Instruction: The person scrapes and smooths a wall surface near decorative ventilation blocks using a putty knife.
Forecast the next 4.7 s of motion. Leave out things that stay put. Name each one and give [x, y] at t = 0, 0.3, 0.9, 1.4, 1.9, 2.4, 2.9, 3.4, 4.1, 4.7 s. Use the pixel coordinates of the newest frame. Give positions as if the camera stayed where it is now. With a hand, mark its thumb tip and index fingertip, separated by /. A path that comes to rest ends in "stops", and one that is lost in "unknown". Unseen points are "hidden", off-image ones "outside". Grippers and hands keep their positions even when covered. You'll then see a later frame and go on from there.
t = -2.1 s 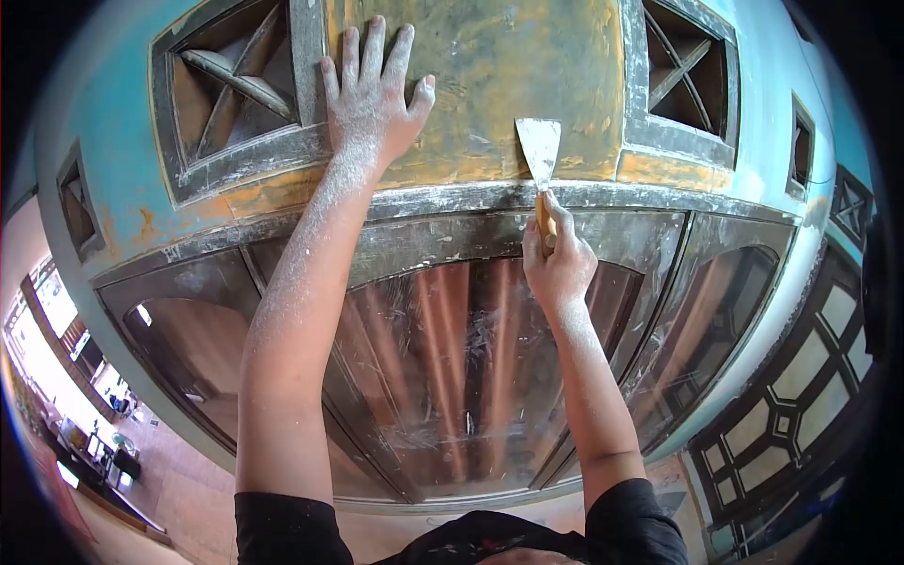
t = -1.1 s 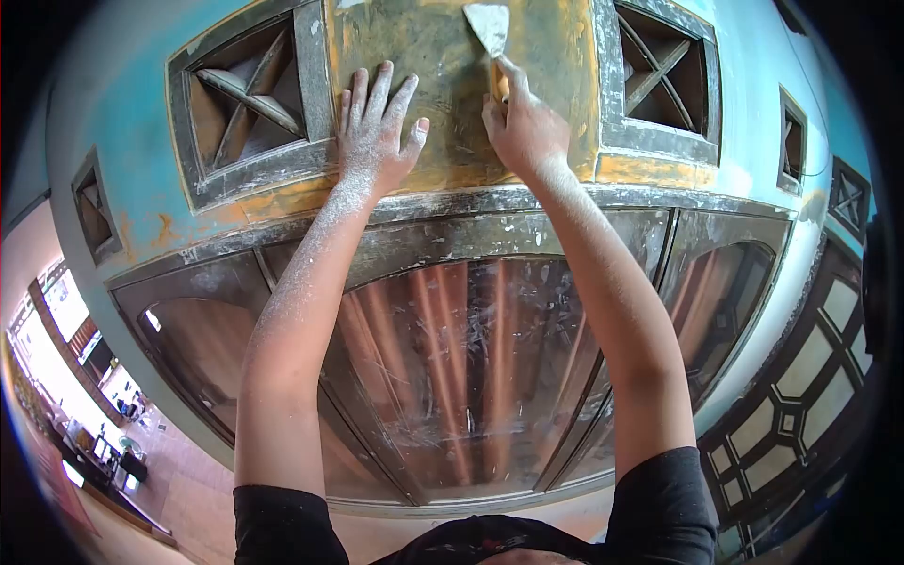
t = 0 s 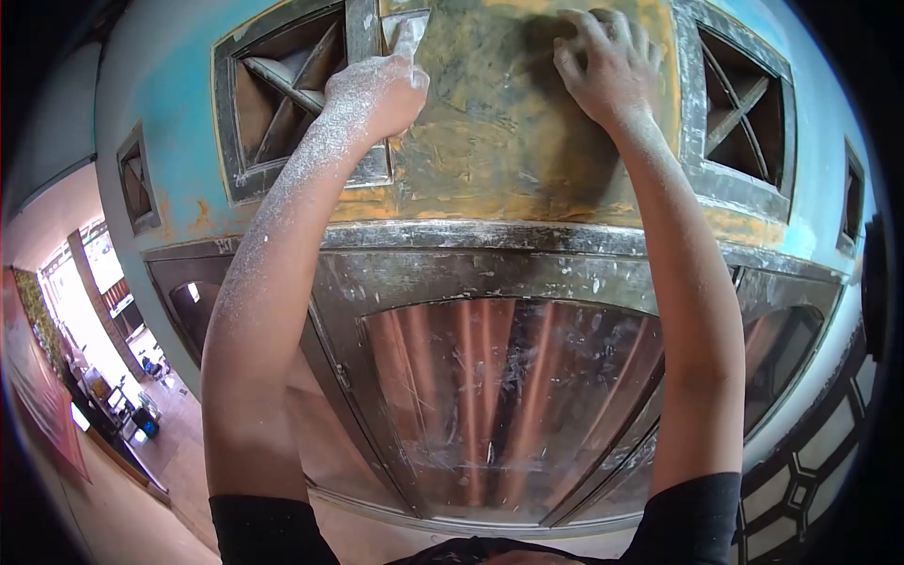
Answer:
putty knife with yellow handle: [401, 54] [403, 33] [402, 33] [401, 32] [401, 29] [406, 23] [413, 22] [414, 22] [416, 26] [429, 47]
left hand: [403, 79]/[399, 50] [390, 75]/[398, 62] [384, 79]/[393, 66] [400, 68]/[400, 58] [392, 66]/[398, 47] [396, 72]/[388, 41] [384, 60]/[386, 54] [392, 58]/[392, 48] [396, 66]/[393, 52] [402, 71]/[400, 46]
right hand: [570, 40]/[576, 10] [579, 39]/[594, 9] [575, 40]/[586, 5] [565, 42]/[576, 3] [566, 45]/[577, 6] [567, 51]/[579, 10] [574, 59]/[588, 19] [577, 61]/[592, 21] [582, 65]/[598, 26] [581, 66]/[589, 25]

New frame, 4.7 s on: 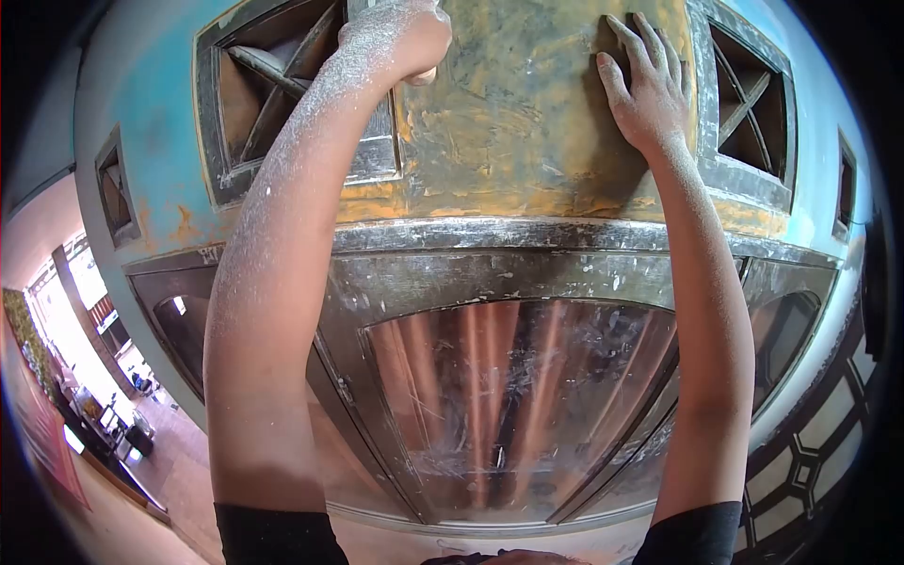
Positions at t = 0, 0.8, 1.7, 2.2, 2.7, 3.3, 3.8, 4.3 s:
putty knife with yellow handle: [442, 29] [473, 68] [629, 8] outside outside [605, 167] [577, 96] outside
left hand: [410, 55]/[407, 29] [487, 81]/[462, 29] [472, 116]/[472, 54] unknown
right hand: [602, 55]/[612, 14] [579, 127]/[590, 79] [636, 38]/[638, 22] [629, 17]/[633, 4] [621, 5]/outside [593, 210]/[607, 181] [576, 134]/[582, 112] [561, 17]/outside

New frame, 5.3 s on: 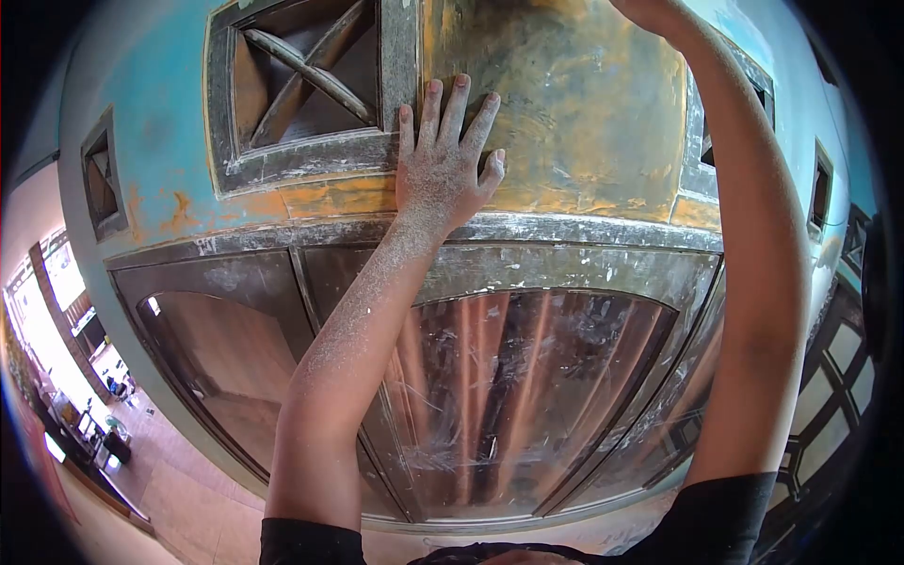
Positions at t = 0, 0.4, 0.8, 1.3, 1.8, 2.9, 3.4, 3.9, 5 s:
putty knife with yellow handle: hidden hidden hidden hidden hidden [606, 102] [559, 119] [453, 37] [432, 8]

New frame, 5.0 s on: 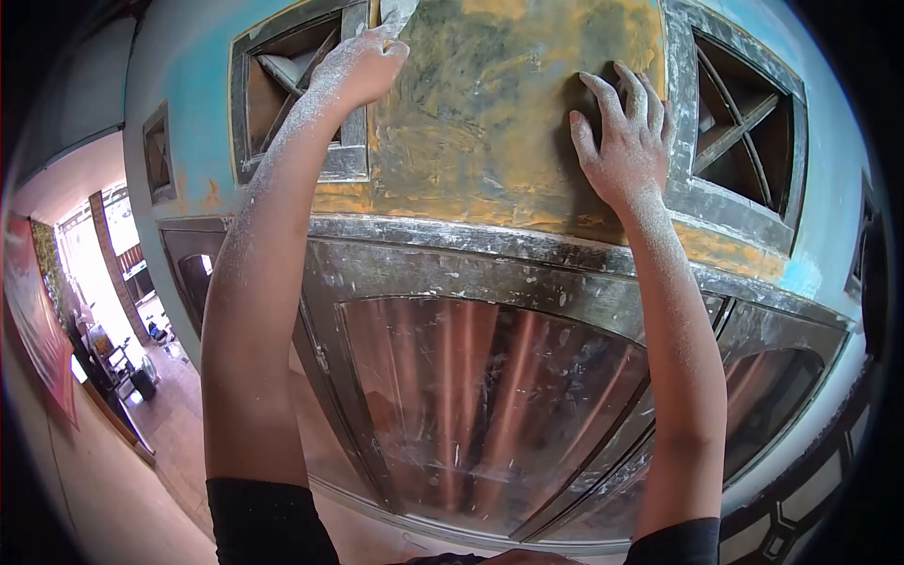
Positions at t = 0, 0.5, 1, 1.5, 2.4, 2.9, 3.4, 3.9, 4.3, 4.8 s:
putty knife with yellow handle: [387, 31] [387, 38] [410, 110] [483, 165] [591, 3] outside [614, 3] outside [659, 2] [666, 21]
left hand: [397, 53]/[380, 45] [399, 53]/[382, 45] [423, 147]/[407, 83] [492, 197]/[467, 136] [463, 113]/[463, 61] unknown
right hand: [580, 112]/[590, 72] [579, 115]/[590, 74] [577, 130]/[588, 84] [506, 234]/[512, 186] [593, 28]/[606, 11] [586, 4]/outside [612, 17]/[623, 12] [649, 13]/[658, 9] [661, 16]/[666, 11] [665, 40]/[674, 27]

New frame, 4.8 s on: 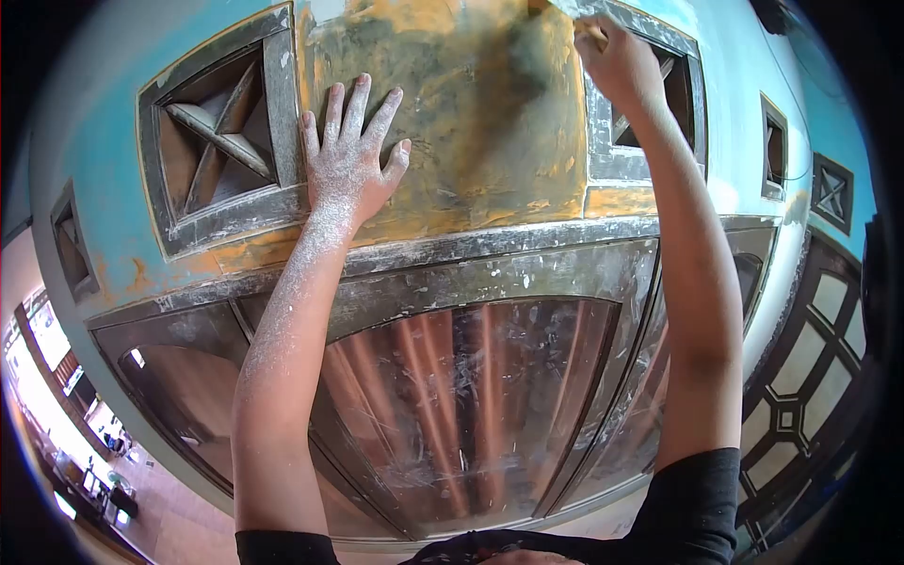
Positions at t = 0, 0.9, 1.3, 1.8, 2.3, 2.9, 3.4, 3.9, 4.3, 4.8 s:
putty knife with yellow handle: [583, 21] [581, 47] [554, 33] [524, 57] [512, 79] hidden hidden [417, 8] [389, 30] [354, 61]
left hand: [398, 142]/[395, 88] [379, 61]/[377, 19] [379, 137]/[374, 86] [385, 155]/[378, 104] [520, 111]/[494, 68] [439, 27]/[406, 25] [451, 16]/[416, 15] [428, 26]/[401, 15] [422, 17]/[396, 9] [361, 89]/[347, 62]
right hand: [584, 39]/[589, 25] [572, 70]/[582, 50] [542, 57]/[557, 40] [520, 87]/[534, 61] [503, 138]/[516, 86] [529, 110]/[536, 70] [534, 117]/[540, 76] [535, 120]/[541, 78] [535, 120]/[542, 78] [536, 108]/[543, 69]

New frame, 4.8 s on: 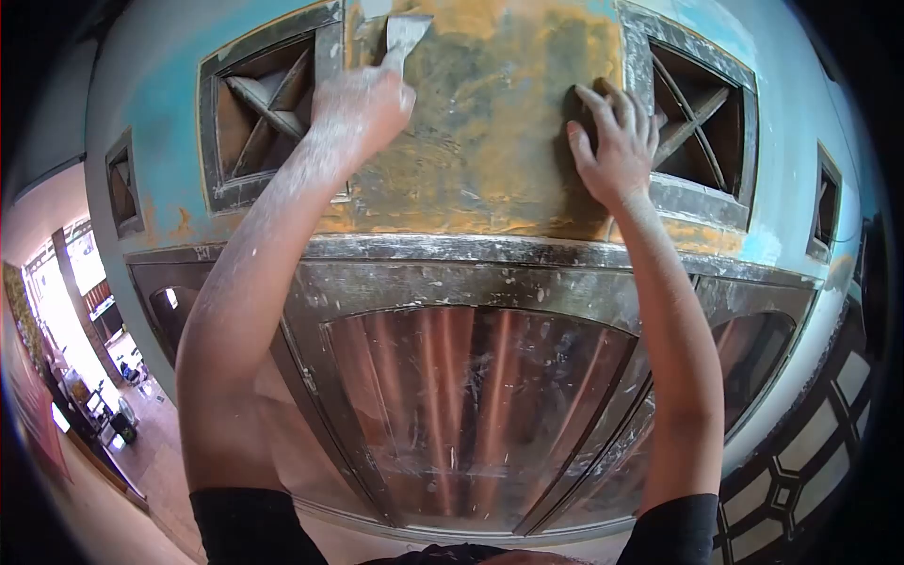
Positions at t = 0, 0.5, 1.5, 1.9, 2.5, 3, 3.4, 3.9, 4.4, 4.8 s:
putty knife with yellow handle: [394, 59] [365, 56] hidden hidden [367, 54] [410, 140] [480, 165] [607, 122] [574, 202] [511, 213]
left hand: [397, 86]/[389, 59] [372, 82]/[359, 63] [380, 32]/[360, 30] [382, 28]/[360, 28] [377, 81]/[367, 45] [415, 193]/[398, 145] [493, 203]/[492, 166] [445, 121]/[448, 75] [426, 170]/[426, 122] [511, 252]/[503, 200]
right hand: [572, 122]/[582, 83] [552, 77]/[567, 41] [558, 84]/[576, 46] [560, 84]/[577, 47] [561, 88]/[577, 50] [534, 164]/[551, 117] [501, 247]/[509, 191] [612, 174]/[616, 133] [559, 246]/[581, 215] [499, 267]/[525, 216]

